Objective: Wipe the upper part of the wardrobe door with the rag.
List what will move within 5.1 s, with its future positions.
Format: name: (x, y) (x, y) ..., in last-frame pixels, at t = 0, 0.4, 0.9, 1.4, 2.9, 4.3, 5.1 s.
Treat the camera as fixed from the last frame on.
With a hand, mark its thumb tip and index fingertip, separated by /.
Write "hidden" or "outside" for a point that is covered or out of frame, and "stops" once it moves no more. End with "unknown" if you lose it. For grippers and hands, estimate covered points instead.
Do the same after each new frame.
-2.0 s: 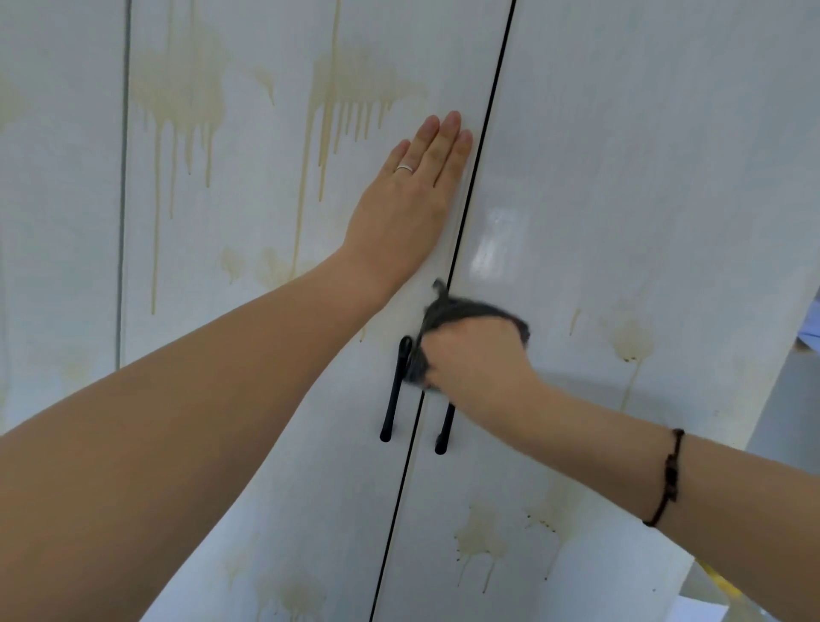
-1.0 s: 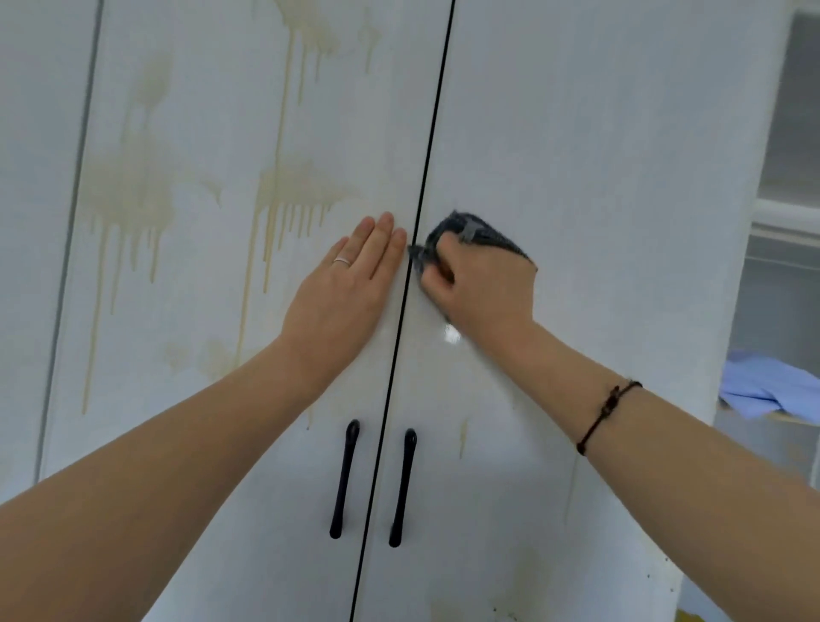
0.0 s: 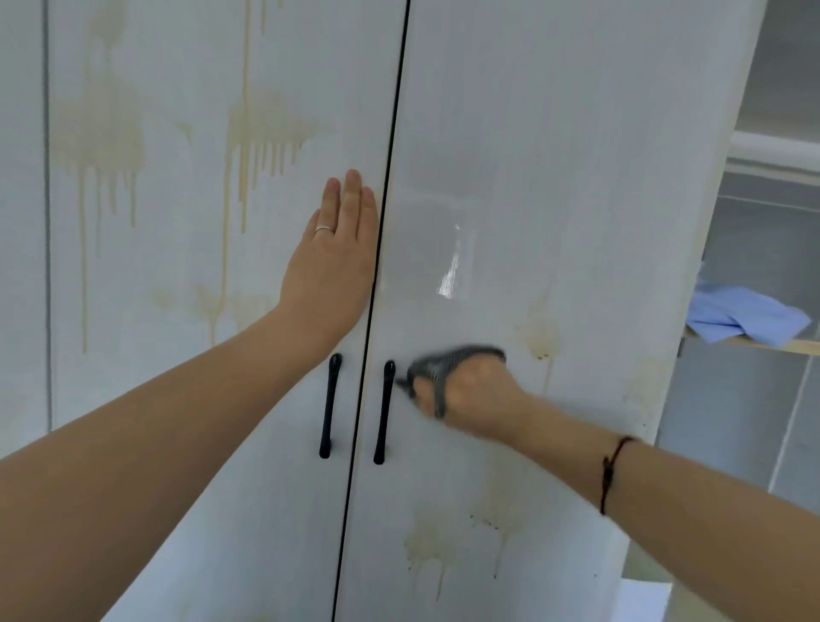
dark gray rag: (446, 365) (447, 273) (429, 227) (660, 170) (524, 325) (574, 240) (538, 410)
left hand: (346, 240)/(357, 181) (347, 238)/(354, 196) (347, 219)/(358, 202) (363, 207)/(367, 148) (344, 221)/(364, 159) (305, 407)/(323, 368) (394, 368)/(336, 357)
right hand: (415, 362)/(435, 372) (416, 272)/(436, 281) (394, 228)/(410, 253) (634, 162)/(631, 199) (497, 331)/(522, 350) (546, 251)/(558, 278) (511, 408)/(519, 429)

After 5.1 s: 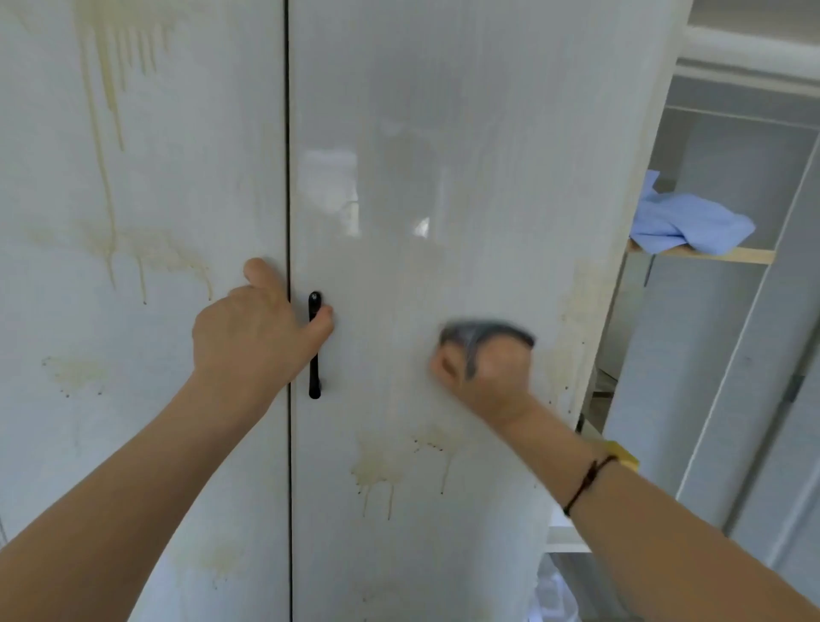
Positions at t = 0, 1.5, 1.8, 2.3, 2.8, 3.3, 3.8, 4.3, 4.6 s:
dark gray rag: (479, 335) (605, 284) (609, 282) (600, 312) (541, 497) (482, 437) (523, 316) (498, 297) (430, 540)
left hand: (322, 300)/(255, 291) (312, 313)/(268, 302) (316, 313)/(273, 300) (317, 312)/(269, 301) (318, 308)/(265, 296) (321, 306)/(260, 300) (315, 300)/(255, 302) (313, 303)/(252, 312) (318, 302)/(253, 309)
right hand: (452, 335)/(461, 355) (579, 279)/(588, 311) (582, 282)/(587, 310) (566, 311)/(579, 335) (516, 493)/(531, 514) (454, 445)/(477, 465) (483, 328)/(496, 353) (467, 303)/(481, 331) (412, 537)/(436, 564)

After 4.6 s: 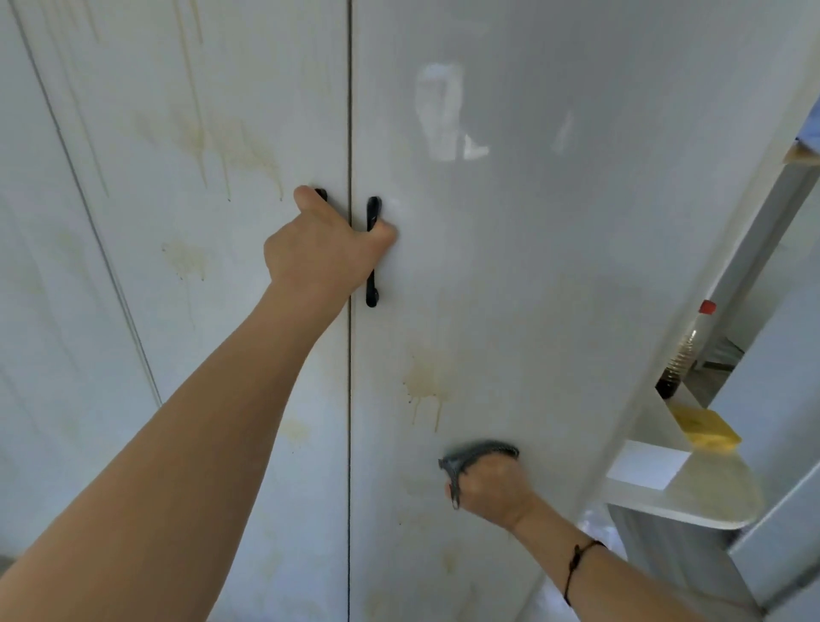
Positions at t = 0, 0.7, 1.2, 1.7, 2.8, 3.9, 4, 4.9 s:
dark gray rag: (471, 457) (464, 414) (434, 389) (445, 260) (370, 364) (424, 239) (417, 123) (367, 96)
left hand: (375, 207)/(315, 211) (375, 215)/(307, 210) (375, 213)/(311, 220) (377, 213)/(310, 208) (379, 215)/(315, 214) (310, 264)/(321, 261) (310, 259)/(322, 258) (315, 256)/(316, 264)
right hand: (453, 449)/(474, 478) (448, 420)/(464, 442) (422, 395)/(431, 418) (407, 272)/(431, 283) (348, 378)/(358, 379) (412, 246)/(409, 243) (400, 142)/(402, 135) (364, 163)/(364, 157)

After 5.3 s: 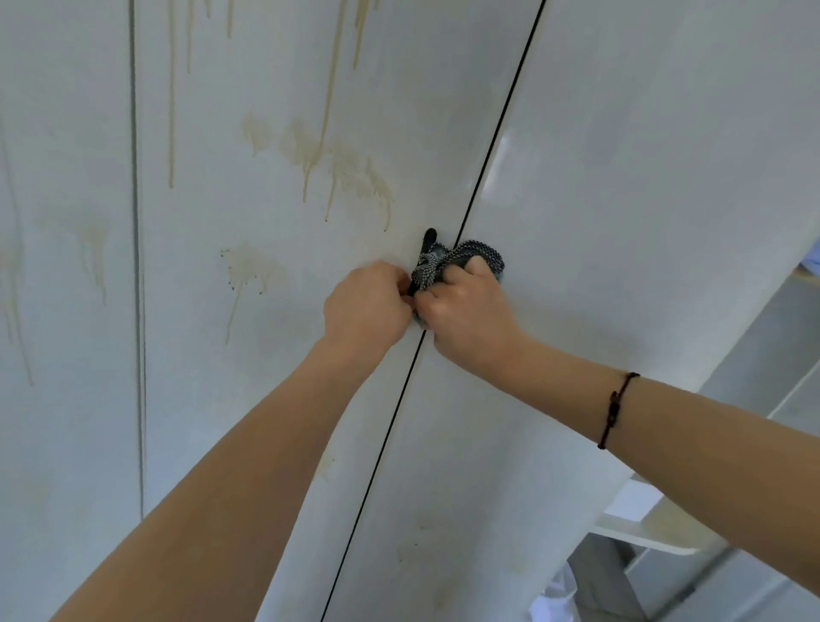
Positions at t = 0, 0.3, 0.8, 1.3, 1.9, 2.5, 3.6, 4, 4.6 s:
dark gray rag: (456, 262) (410, 371) (632, 261) (604, 356) (661, 390) (534, 527) (396, 488) (411, 453) (386, 468)
left hand: (398, 303)/(405, 299) (402, 299)/(401, 297) (456, 311)/(401, 291) (468, 313)/(401, 296) (464, 317)/(401, 293) (365, 438)/(380, 409) (351, 417)/(376, 393) (362, 422)/(375, 400) (350, 423)/(378, 398)
right hand: (454, 315)/(447, 321) (413, 407)/(416, 418) (585, 267)/(603, 272) (579, 359)/(591, 374) (629, 382)/(644, 394) (515, 517)/(527, 541) (379, 484)/(388, 508) (393, 449)/(399, 459) (353, 469)/(360, 481)

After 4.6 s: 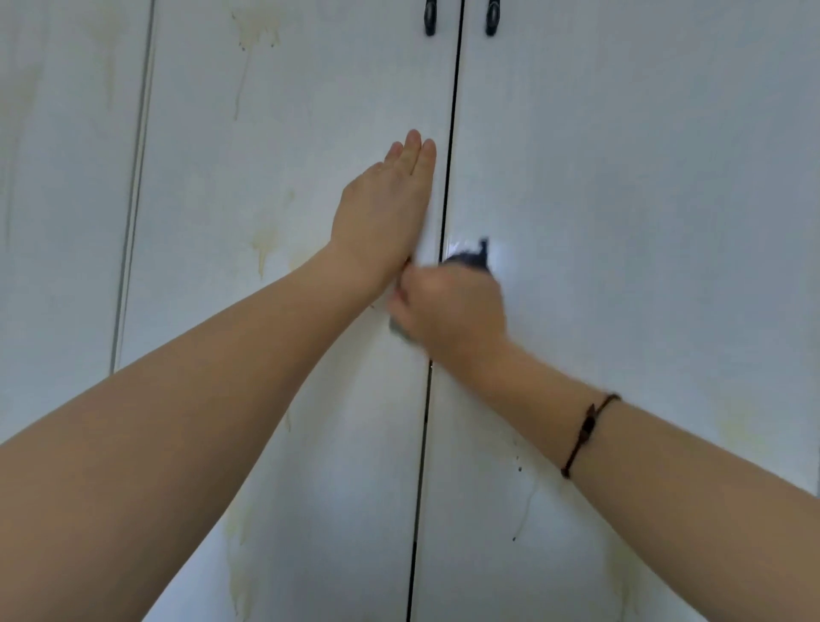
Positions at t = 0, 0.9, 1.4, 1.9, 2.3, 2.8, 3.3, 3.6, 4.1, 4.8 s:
dark gray rag: (455, 269) (462, 150) (502, 323) (494, 433) (537, 330) (585, 246) (524, 330) (441, 536) (428, 443) (571, 536)
left hand: (391, 184)/(421, 130) (399, 158)/(413, 154) (435, 210)/(410, 160) (440, 252)/(407, 205) (435, 269)/(405, 221) (440, 298)/(410, 251) (423, 306)/(414, 259) (409, 301)/(407, 267) (392, 311)/(403, 265) (400, 327)/(392, 281)
right hand: (407, 293)/(421, 305) (428, 146)/(447, 168) (478, 325)/(502, 351) (458, 439)/(485, 467) (506, 335)/(524, 358) (578, 244)/(591, 266) (507, 318)/(523, 354) (396, 544)/(415, 571) (384, 457)/(399, 470) (533, 530)/(567, 566)

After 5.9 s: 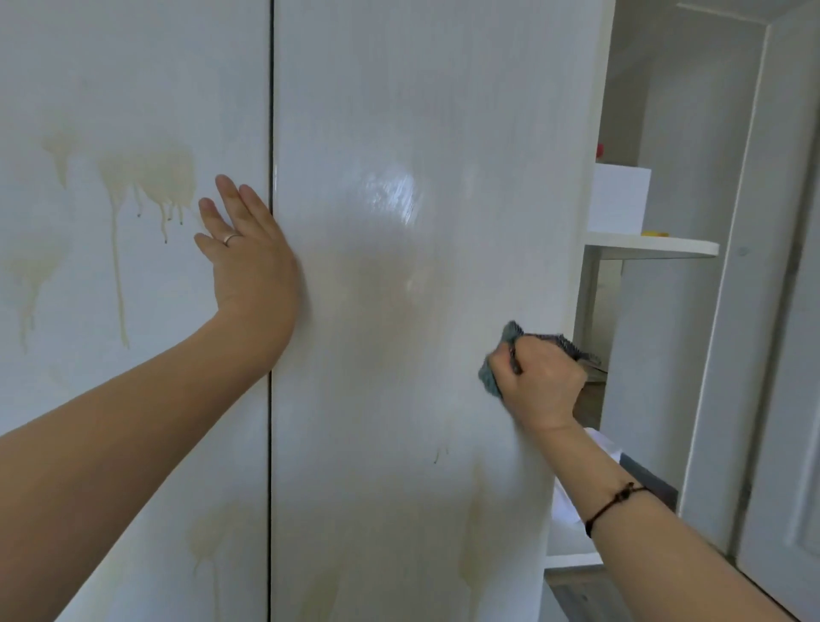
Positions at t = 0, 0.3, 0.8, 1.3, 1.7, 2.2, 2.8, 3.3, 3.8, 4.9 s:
dark gray rag: (520, 349) (541, 227) (447, 325) (542, 120) (443, 294) (548, 247) (518, 240) (449, 461) (468, 365) (506, 597)
right hand: (514, 335)/(522, 366) (541, 212)/(547, 244) (438, 318)/(455, 346) (550, 109)/(549, 137) (426, 297)/(446, 323) (546, 239)/(555, 266) (516, 223)/(525, 252) (422, 463)/(447, 488) (463, 358)/(477, 390) (489, 583)/(508, 613)

